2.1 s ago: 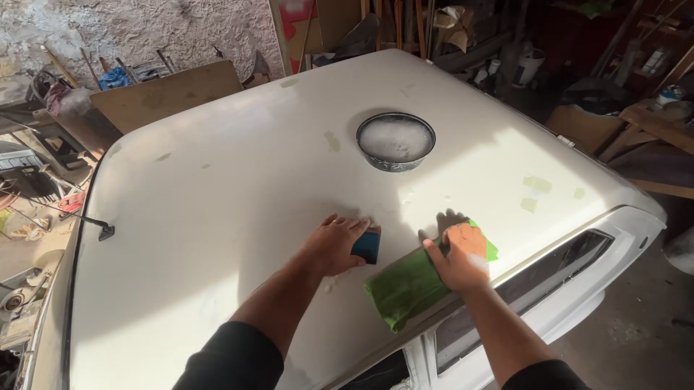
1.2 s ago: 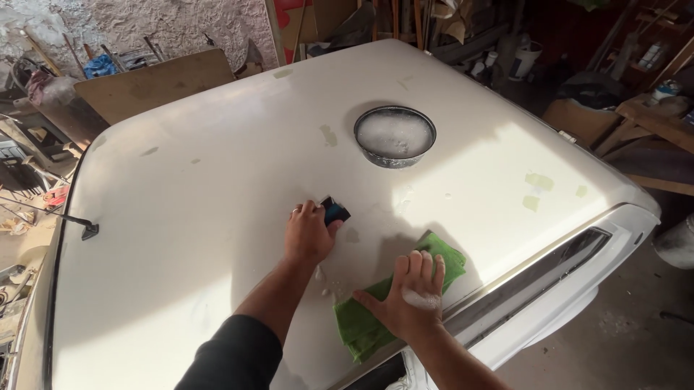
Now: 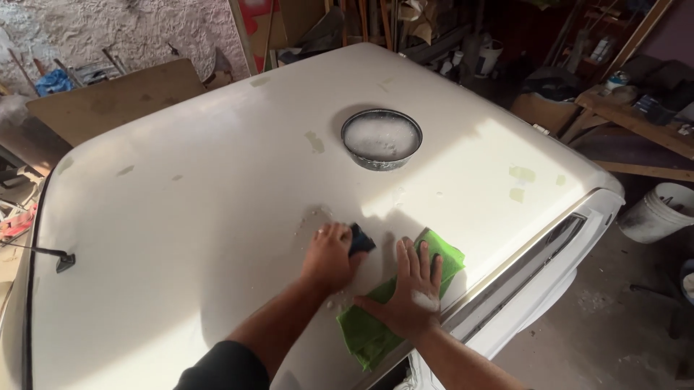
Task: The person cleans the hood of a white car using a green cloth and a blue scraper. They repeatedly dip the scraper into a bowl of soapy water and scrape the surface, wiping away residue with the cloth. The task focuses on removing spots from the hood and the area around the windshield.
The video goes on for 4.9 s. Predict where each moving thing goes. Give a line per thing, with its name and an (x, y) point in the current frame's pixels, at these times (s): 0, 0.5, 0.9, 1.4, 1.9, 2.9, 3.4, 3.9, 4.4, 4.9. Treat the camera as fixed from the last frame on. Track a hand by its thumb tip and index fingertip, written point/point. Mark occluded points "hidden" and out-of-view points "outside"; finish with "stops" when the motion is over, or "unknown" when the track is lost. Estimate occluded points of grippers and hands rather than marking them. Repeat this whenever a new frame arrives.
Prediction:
blue and black sanding block: (356, 242) (363, 250) (331, 211) (331, 216) (346, 223) (341, 225) (386, 133) (384, 127) (358, 120) (359, 187)
green cloth: (397, 299) (394, 305) (396, 293) (397, 297) (400, 295) (397, 289) (403, 274) (403, 277) (394, 287) (398, 295)
left hand: (364, 259)/(348, 236) (369, 268)/(355, 244) (342, 218)/(321, 210) (341, 225)/(321, 214) (354, 236)/(336, 224) (348, 246)/(334, 211) (387, 148)/(378, 119) (385, 148)/(377, 112) (361, 140)/(355, 101) (361, 209)/(363, 160)

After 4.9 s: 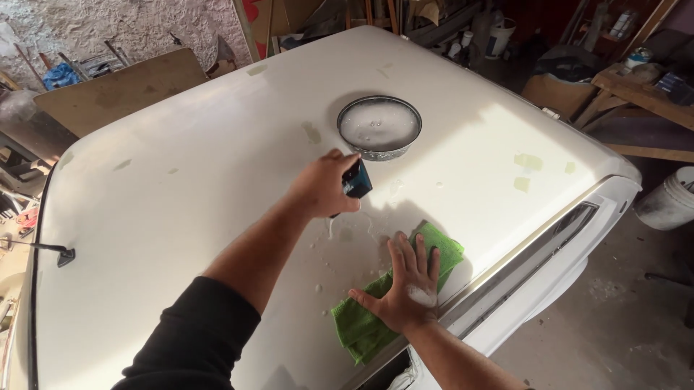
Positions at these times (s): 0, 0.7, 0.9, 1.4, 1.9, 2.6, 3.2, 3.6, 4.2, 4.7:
blue and black sanding block: (352, 182) (338, 218) (336, 218) (337, 209) (334, 213) (358, 237) (340, 208) (361, 247) (353, 246) (364, 238)
left hand: (354, 205)/(356, 153) (347, 237)/(334, 217) (353, 246)/(342, 224) (352, 235)/(339, 217) (349, 240)/(337, 221) (366, 256)/(354, 233) (353, 229)/(340, 213) (363, 261)/(354, 238) (362, 268)/(355, 243) (367, 261)/(361, 239)

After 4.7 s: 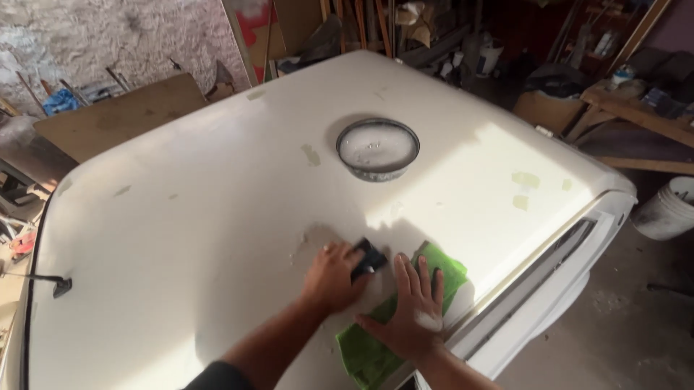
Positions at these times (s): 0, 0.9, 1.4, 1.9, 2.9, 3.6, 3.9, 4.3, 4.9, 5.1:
blue and black sanding block: (365, 259) (332, 227) (336, 235) (335, 232) (348, 246) (307, 236) (307, 236) (307, 236) (307, 236) (317, 232)
green cloth: (397, 316) (398, 315) (399, 316) (399, 311) (398, 317) (402, 315) (352, 322) (357, 264) (379, 303) (384, 309)
left hand: (369, 282)/(362, 260) (345, 243)/(331, 234) (351, 255)/(337, 242) (352, 265)/(339, 244) (359, 276)/(351, 252) (410, 382)/(383, 325) outside/(323, 337) (357, 319)/(332, 270) (340, 286)/(324, 273) (324, 250)/(319, 219)
right hand: (359, 312)/(401, 248) (360, 318)/(399, 253) (358, 319)/(399, 254) (359, 314)/(403, 251) (359, 317)/(401, 253) (405, 296)/(419, 253) (365, 343)/(375, 284) (368, 289)/(386, 242) (351, 306)/(405, 248) (363, 314)/(403, 249)

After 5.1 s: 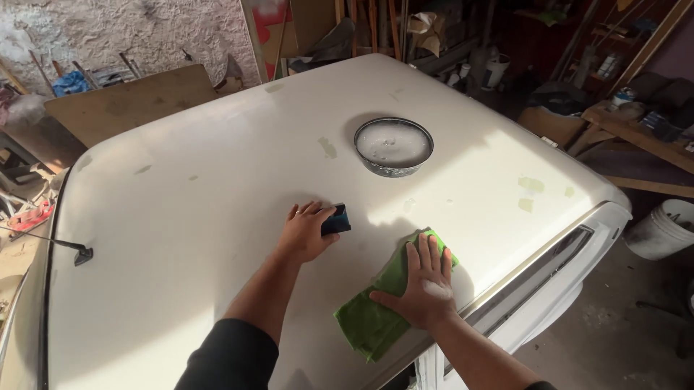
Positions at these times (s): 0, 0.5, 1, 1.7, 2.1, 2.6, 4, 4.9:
blue and black sanding block: (331, 220) (374, 252) (369, 242) (352, 226) (360, 235) (359, 234) (342, 222) (374, 251)
left hand: (336, 238)/(333, 208) (380, 273)/(375, 254) (377, 260)/(367, 241) (362, 237)/(347, 221) (367, 250)/(357, 233) (365, 250)/(355, 234) (353, 233)/(335, 220) (379, 270)/(371, 252)

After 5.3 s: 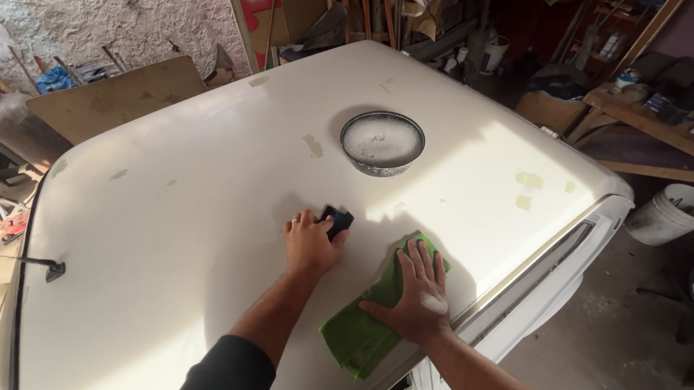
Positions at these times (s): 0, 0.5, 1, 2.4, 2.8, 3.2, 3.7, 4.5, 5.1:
blue and black sanding block: (333, 221) (335, 229) (355, 251) (360, 144) (367, 133) (373, 125) (362, 118) (309, 242) (208, 329)
green cloth: (382, 304) (383, 304) (380, 303) (384, 284) (392, 281) (389, 282) (382, 287) (383, 303) (359, 279)
left hand: (345, 231)/(330, 219) (344, 245)/(333, 231) (354, 258)/(345, 240) (365, 157)/(349, 134) (389, 161)/(379, 138) (381, 140)/(369, 107) (363, 139)/(357, 98) (316, 264)/(301, 199) (238, 334)/(173, 319)
right hand: (364, 306)/(401, 247) (363, 305)/(400, 249) (363, 304)/(399, 247) (363, 297)/(405, 248) (363, 300)/(402, 252) (363, 299)/(403, 251) (363, 294)/(401, 247) (363, 300)/(401, 247) (321, 281)/(379, 226)

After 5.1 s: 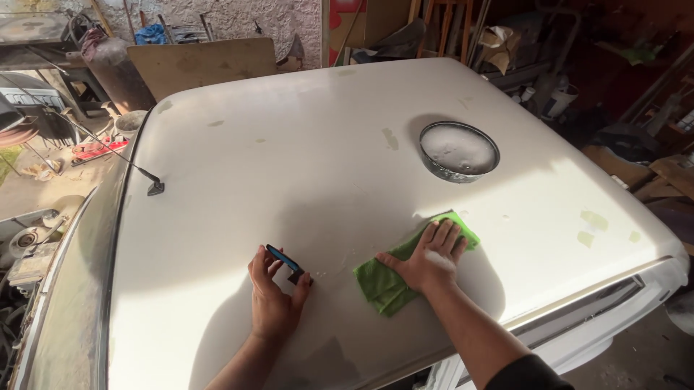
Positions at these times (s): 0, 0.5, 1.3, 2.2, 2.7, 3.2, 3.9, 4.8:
blue and black sanding block: (285, 263) (287, 268) (280, 265) (278, 269) (279, 269) (277, 267) hidden outside
green cloth: (412, 263) (336, 232) (490, 245) (365, 239) (288, 212) (440, 229) (468, 230) (233, 329)
left hand: (305, 277)/(263, 246) (306, 280)/(268, 249) (296, 273)/(258, 246) (293, 277)/(257, 249) (294, 281)/(257, 254) (291, 274)/(253, 248) unknown
right hand: (378, 256)/(440, 221) (319, 255)/(304, 201) (507, 237)/(507, 233) (362, 263)/(356, 236) (292, 229)/(278, 217) (431, 240)/(432, 226) (451, 243)/(450, 230) (263, 319)/(266, 295)

